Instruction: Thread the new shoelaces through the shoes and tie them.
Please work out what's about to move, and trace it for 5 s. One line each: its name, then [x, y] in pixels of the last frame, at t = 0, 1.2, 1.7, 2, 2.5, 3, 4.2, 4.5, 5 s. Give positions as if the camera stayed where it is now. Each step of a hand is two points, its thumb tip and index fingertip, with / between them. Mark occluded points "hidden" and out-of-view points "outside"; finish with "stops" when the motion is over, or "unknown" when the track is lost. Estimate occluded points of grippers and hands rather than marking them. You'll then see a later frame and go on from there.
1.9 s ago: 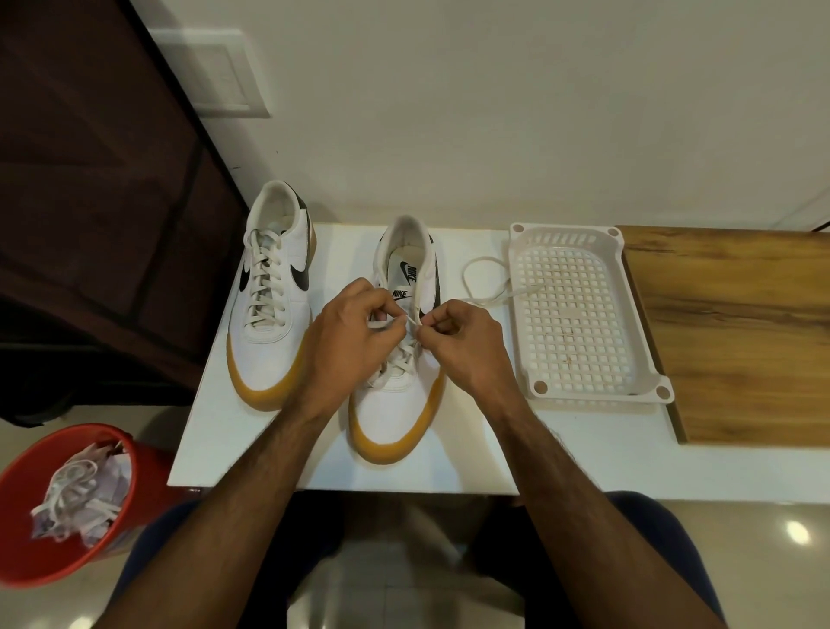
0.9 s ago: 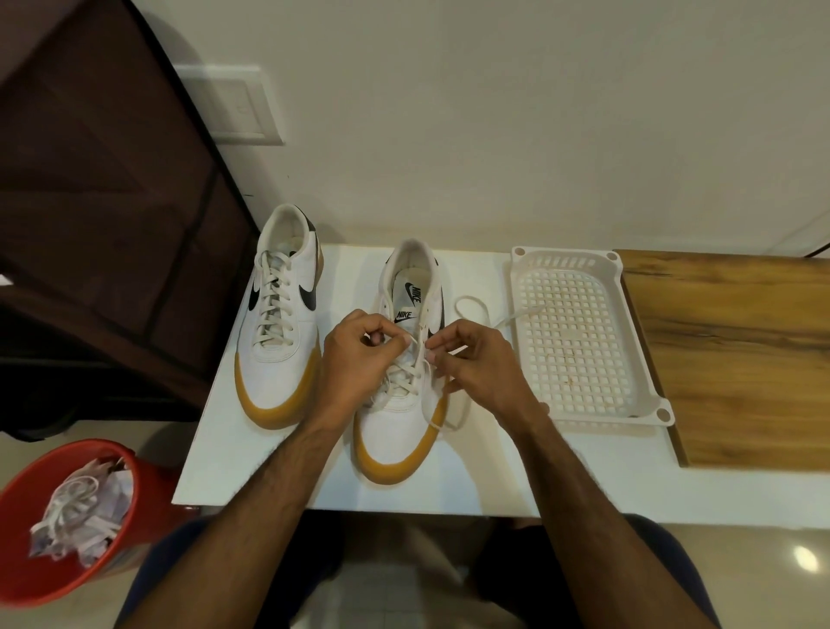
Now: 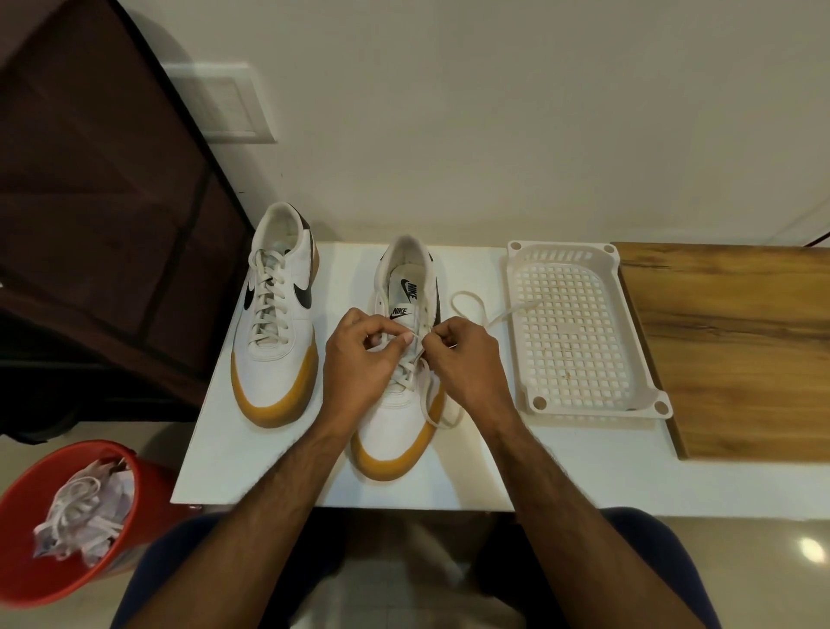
white sneaker with gum sole: [401, 386] [402, 386] [404, 377] [406, 377] [415, 370] [399, 356] stops
white shoelace: [415, 350] [414, 343] [424, 343] [449, 320] [467, 308] [480, 315] [477, 385] [429, 354] [413, 337]
left hand: [408, 333]/[407, 330] [414, 343]/[409, 330] [423, 374]/[409, 329] [424, 376]/[409, 332] [439, 373]/[432, 336] [443, 408]/[441, 407] [382, 421]/[381, 431] [394, 341]/[413, 325] [371, 347]/[376, 342]
right hand: [427, 335]/[427, 342] [437, 336]/[435, 337] [438, 341]/[444, 339] [487, 294]/[484, 304] [539, 270]/[525, 264] [511, 300]/[536, 264] [608, 288]/[595, 267] [456, 348]/[439, 336] [488, 327]/[461, 316]

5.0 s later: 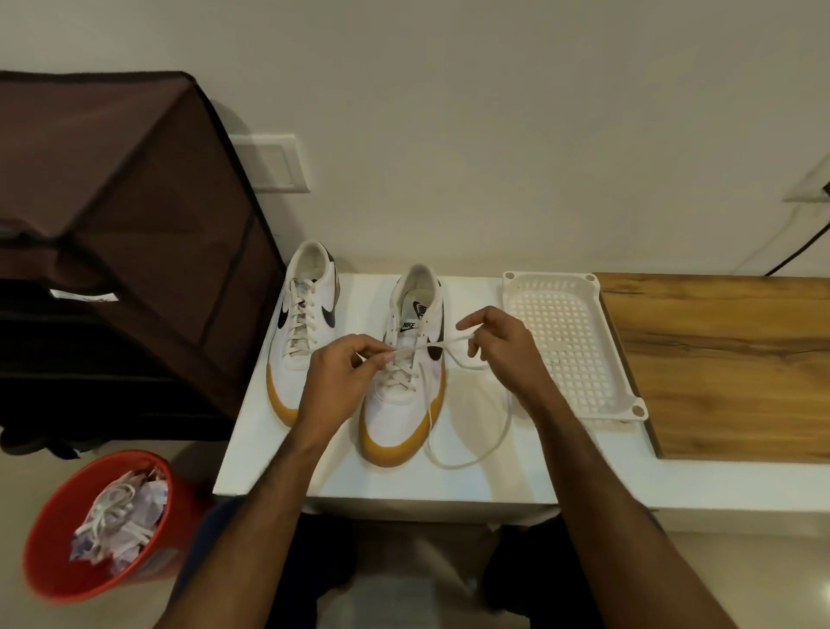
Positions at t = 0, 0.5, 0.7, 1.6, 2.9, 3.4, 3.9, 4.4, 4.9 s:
white shoelace: [421, 348] [402, 350] [404, 351] [413, 352] [408, 356] [387, 328] [389, 335] [397, 340] [386, 336]
left hand: [386, 356]/[391, 352] [392, 329]/[382, 312] [384, 325]/[381, 309] [394, 332]/[388, 321] [402, 347]/[394, 350] [283, 261]/[294, 266] [351, 282]/[352, 289] [373, 323]/[372, 326] [286, 276]/[287, 273]
right hand: [484, 340]/[461, 330] [398, 333]/[391, 324] [424, 330]/[414, 329] [426, 325]/[411, 314] [411, 342]/[405, 332] [398, 346]/[396, 326] stops

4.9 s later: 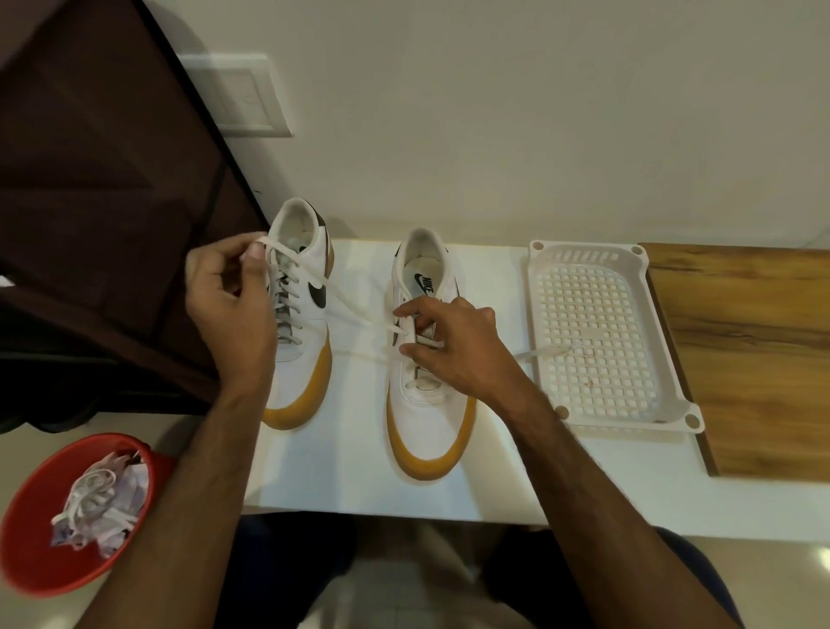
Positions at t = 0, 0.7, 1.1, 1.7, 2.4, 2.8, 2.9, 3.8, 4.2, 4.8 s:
white shoelace: [386, 324] [418, 334] [427, 340] [433, 336] [438, 334] [460, 315] [464, 319] [444, 326] [440, 326] [462, 313]
left hand: [255, 247]/[258, 242] [405, 308]/[406, 303] [423, 318]/[421, 313] [430, 316]/[426, 314] [434, 312]/[429, 304] [434, 322]/[424, 285] [434, 324]/[430, 285] [452, 345]/[440, 287] stops
right hand: [400, 343]/[398, 311] [427, 311]/[449, 311] [448, 317]/[455, 316] [444, 320]/[451, 317] [451, 316]/[455, 317] [589, 280]/[592, 279] [553, 273]/[555, 282] [456, 310]/[492, 298] [458, 306]/[454, 320] [592, 272]/[574, 279]

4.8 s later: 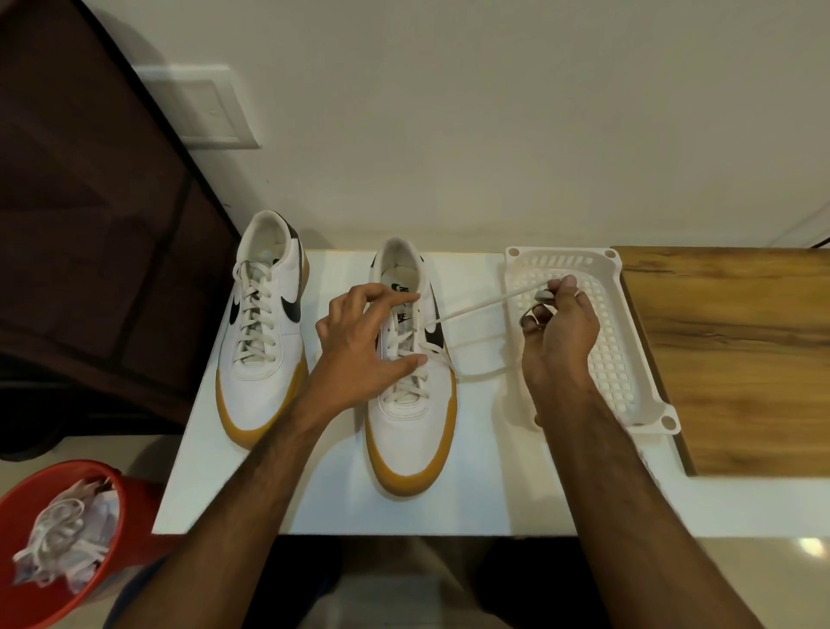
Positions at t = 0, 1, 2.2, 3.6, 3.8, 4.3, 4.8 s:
white shoelace: [438, 323] [430, 328] [432, 351] [398, 343] [400, 342] [388, 347] [390, 346]
left hand: [426, 355]/[412, 295] [402, 312]/[408, 292] [414, 342]/[439, 341] [391, 313]/[388, 305] [384, 314]/[383, 314] [373, 318]/[382, 311] [380, 349]/[374, 342]
right hand: [565, 278]/[548, 286] [451, 295]/[443, 278] [443, 353]/[441, 353] [406, 316]/[401, 314] [414, 313]/[401, 298] [402, 344]/[390, 334] [400, 338]/[393, 312]

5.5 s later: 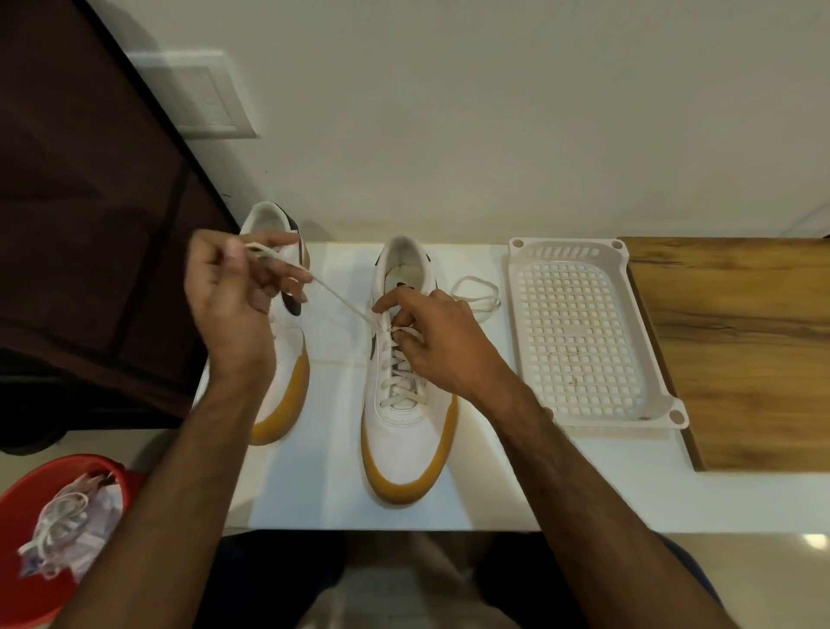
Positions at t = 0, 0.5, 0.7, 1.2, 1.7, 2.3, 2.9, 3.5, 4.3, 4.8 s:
white shoelace: [372, 322] [376, 329] [392, 334] [409, 333] [414, 330] [416, 327] [437, 322] [456, 321] [411, 321] [406, 314]
left hand: [239, 241]/[257, 253] [290, 235]/[294, 228] [359, 272]/[363, 247] [398, 310]/[402, 307] [414, 317]/[405, 299] [411, 311]/[409, 289] [417, 333]/[409, 296] [422, 350]/[428, 317] [374, 263]/[382, 264] [366, 263]/[355, 267]
right hand: [401, 330]/[376, 307] [420, 319]/[399, 287] [454, 291]/[433, 271] [427, 311]/[423, 300] [430, 315]/[445, 302] [427, 319]/[429, 316] [457, 281]/[457, 289] [504, 248]/[501, 281] [460, 278]/[459, 320] [457, 271]/[444, 304]

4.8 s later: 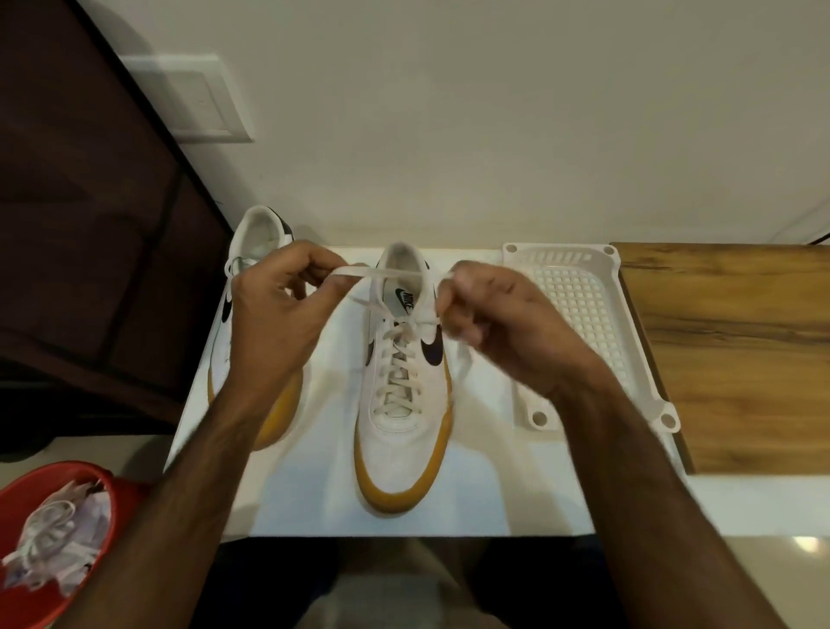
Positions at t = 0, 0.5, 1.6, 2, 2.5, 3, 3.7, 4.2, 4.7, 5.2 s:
white shoelace: [399, 319] [408, 331] [456, 383] [406, 342] [401, 348] [411, 335] [398, 345] [399, 353] [404, 338] [376, 318]
left hand: [359, 268]/[348, 272] [383, 313]/[383, 324] [419, 421]/[385, 417] [396, 321]/[409, 285] [394, 316]/[381, 323] [361, 319]/[391, 295] [377, 331]/[380, 317] [378, 327]/[380, 316] [393, 332]/[386, 318] [305, 246]/[307, 253]
right hand: [450, 276]/[438, 309] [447, 293]/[438, 286] [538, 277]/[534, 254] [423, 311]/[407, 316] [397, 321]/[394, 317] [434, 305]/[421, 304] [401, 325]/[389, 319] [381, 328]/[380, 316] [416, 269]/[412, 267] [375, 336]/[385, 299]

